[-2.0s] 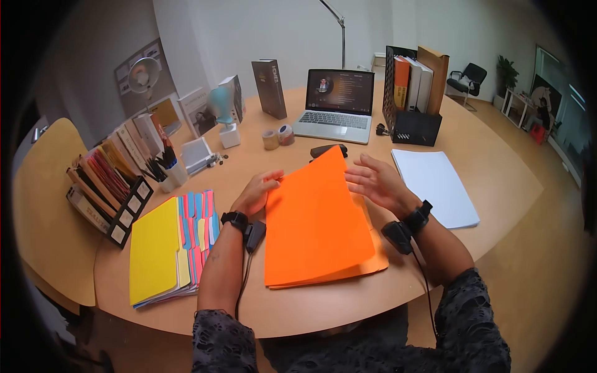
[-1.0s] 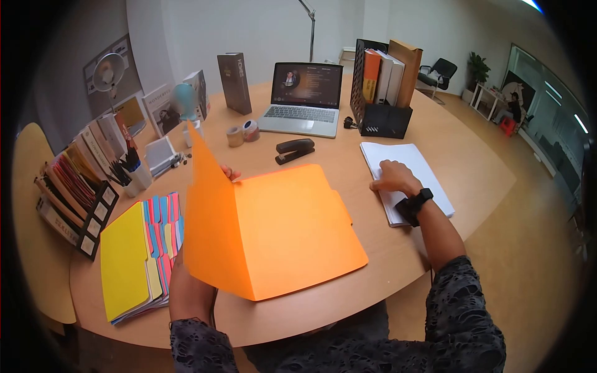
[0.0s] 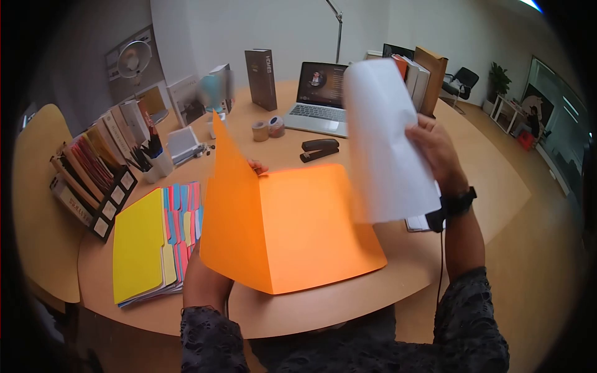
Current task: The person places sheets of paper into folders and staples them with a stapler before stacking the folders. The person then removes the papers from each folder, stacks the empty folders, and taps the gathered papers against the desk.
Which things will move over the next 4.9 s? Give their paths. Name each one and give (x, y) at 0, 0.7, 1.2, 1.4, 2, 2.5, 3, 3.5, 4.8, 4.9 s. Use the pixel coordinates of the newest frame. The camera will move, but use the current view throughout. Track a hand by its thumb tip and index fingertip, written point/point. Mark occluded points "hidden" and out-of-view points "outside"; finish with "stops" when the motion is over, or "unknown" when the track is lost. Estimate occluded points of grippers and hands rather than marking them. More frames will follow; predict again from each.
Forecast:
orange folder: (289, 228) (261, 228) (256, 229) (256, 229) (259, 223) (275, 216) (259, 226) (253, 228) (327, 219) (322, 219)
white paper sheets: (387, 145) (319, 222) (314, 227) (317, 228) (317, 228) (317, 228) (317, 228) (317, 228) hidden hidden
black stapler: (319, 149) (319, 149) (319, 149) (319, 149) (310, 151) (300, 160) (299, 169) (313, 149) (323, 145) (323, 145)
left hand: (252, 143)/(258, 143) (249, 165)/(255, 167) (250, 162)/(254, 165) (251, 163)/(256, 165) (249, 161)/(258, 161) (251, 160)/(258, 161) (251, 161)/(259, 163) (250, 164)/(255, 167) (274, 172)/(276, 161) (269, 168)/(271, 159)
right hand: (407, 127)/(397, 126) (353, 200)/(359, 208) (356, 196)/(362, 205) (338, 158)/(344, 161) (315, 153)/(307, 148) (305, 163)/(295, 160) (304, 170)/(296, 168) (316, 148)/(310, 145) (365, 169)/(358, 176) (355, 178)/(348, 185)

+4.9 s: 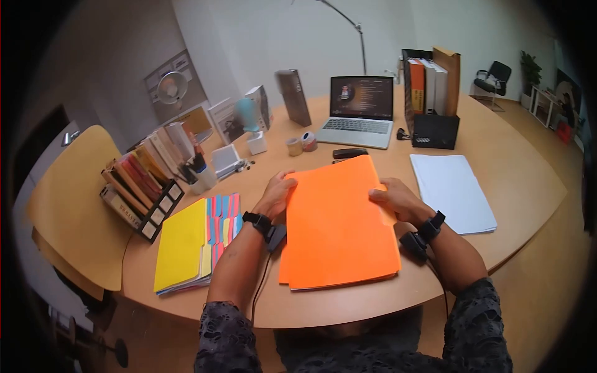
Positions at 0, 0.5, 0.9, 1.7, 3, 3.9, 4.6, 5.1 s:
orange folder: (338, 224) (246, 186) (173, 230) (183, 237) stops
orange folder with white label: hidden (332, 231) (332, 231) (332, 231) (312, 233) (310, 234) (298, 237) (281, 232)
white paper sheets: hidden hidden hidden (450, 189) (450, 189) (440, 190) (352, 173) (336, 221)
left hand: (297, 180)/(299, 172) (205, 200)/(213, 191) (148, 244)/(153, 238) (307, 229)/(310, 204) (275, 175)/(281, 175) (271, 180)/(277, 181) (271, 178)/(277, 178) (274, 174)/(279, 178)
right hand: (370, 186)/(366, 192) (378, 173)/(373, 180) (378, 177)/(373, 185) (381, 174)/(377, 182) (418, 202)/(428, 184) (441, 190)/(444, 185) (389, 166)/(385, 162) (365, 210)/(362, 205)

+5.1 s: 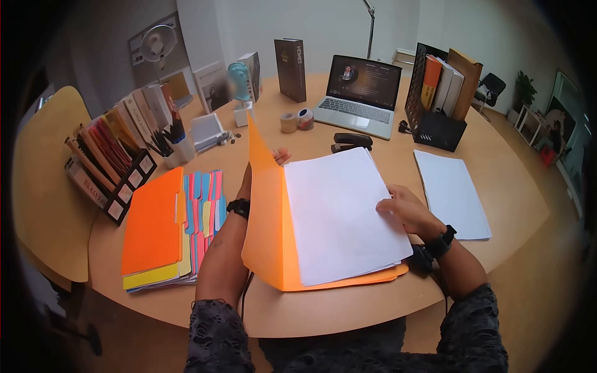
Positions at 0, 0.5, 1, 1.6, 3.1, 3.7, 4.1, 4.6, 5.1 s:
orange folder with white label: (276, 224) (284, 224) (277, 223) (277, 223) (282, 225) (288, 215) (291, 216) stops
white paper sheets: (343, 216) (341, 220) (340, 225) (344, 220) (338, 225) (347, 230) stops
black stapler: (352, 142) (352, 142) (352, 142) (352, 142) (352, 142) (344, 143) (332, 153) (331, 163) (331, 160)
left hand: (269, 153)/(275, 158) (273, 152)/(285, 154) (275, 155)/(280, 156) (278, 156)/(283, 158) (275, 151)/(283, 156) (277, 151)/(291, 154) (279, 150)/(287, 154) (275, 153)/(283, 157) (278, 154)/(284, 158)
right hand: (378, 208)/(372, 200) (376, 204)/(381, 196) (381, 209)/(385, 214) (384, 200)/(386, 204) (377, 190)/(391, 202) (347, 146)/(343, 139) (334, 154)/(326, 152) (337, 165)/(327, 164) (335, 162)/(328, 160)

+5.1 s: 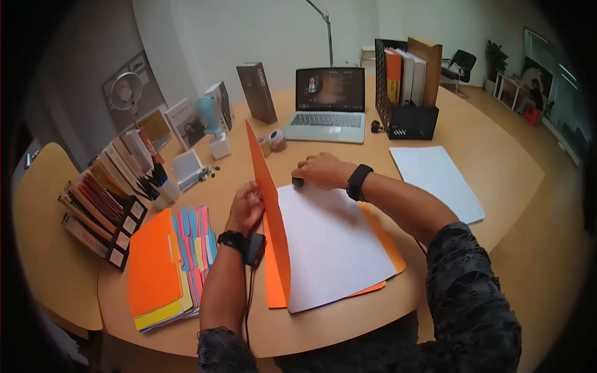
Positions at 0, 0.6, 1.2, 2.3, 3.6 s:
orange folder with white label: (278, 238) (326, 237) (323, 218) (151, 271) (151, 271)
orange folder with white label: hidden (277, 279) (277, 279) (277, 279) (298, 243)
black stapler: (304, 178) (323, 155) stops
left hand: (253, 182)/(260, 184) (267, 189)/(270, 182) (280, 208)/(286, 198) (232, 235)/(229, 208) (240, 188)/(249, 186)
right hand: (308, 179)/(302, 178) (357, 142)/(354, 147) (368, 176)/(361, 176) (371, 180)/(366, 190) (392, 162)/(403, 160)

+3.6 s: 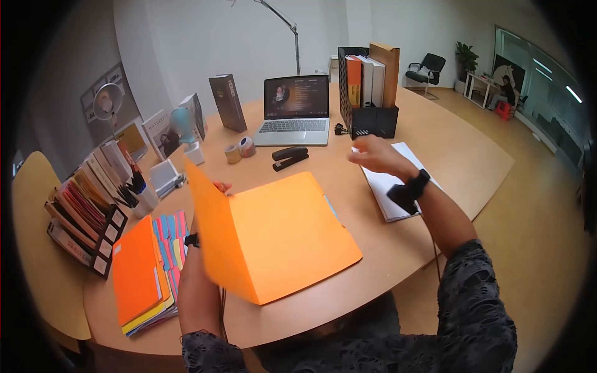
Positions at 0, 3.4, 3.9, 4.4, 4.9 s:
orange folder with white label: (269, 238) (264, 243) (239, 247) stops
white paper sheets: (392, 182) (329, 153) (300, 228) (295, 235) (298, 239)
left hand: (213, 188)/(222, 186) (217, 201)/(223, 201) (225, 166)/(230, 168) (228, 191)/(232, 192) (230, 190)/(232, 193)
right hand: (350, 156)/(361, 154) (345, 127)/(339, 127) (325, 198)/(325, 201) (323, 207)/(334, 218) (304, 160)/(315, 162)

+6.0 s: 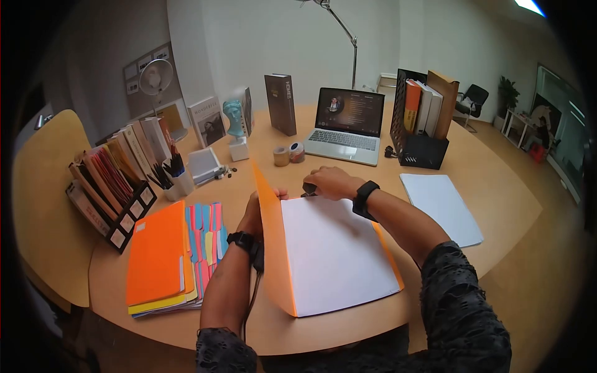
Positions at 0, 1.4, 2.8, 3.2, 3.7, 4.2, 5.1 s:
orange folder with white label: (278, 247) (340, 231) (154, 243) (162, 258) stops
orange folder with white label: hidden (332, 249) (332, 249) (332, 249) (332, 249) (331, 237) (309, 252)
black stapler: (314, 187) (347, 173) stops
left hand: (275, 190)/(282, 193) (282, 195)/(284, 193) (123, 251)/(129, 246) (164, 225)/(163, 222) (301, 235)/(289, 227) (283, 198)/(283, 188) (273, 119)/(281, 120)
right hand: (318, 192)/(310, 185) (362, 162)/(363, 149) (377, 205)/(374, 212) (379, 203)/(376, 211) (385, 198)/(379, 203) (356, 185)/(353, 192) (416, 219)/(424, 202)

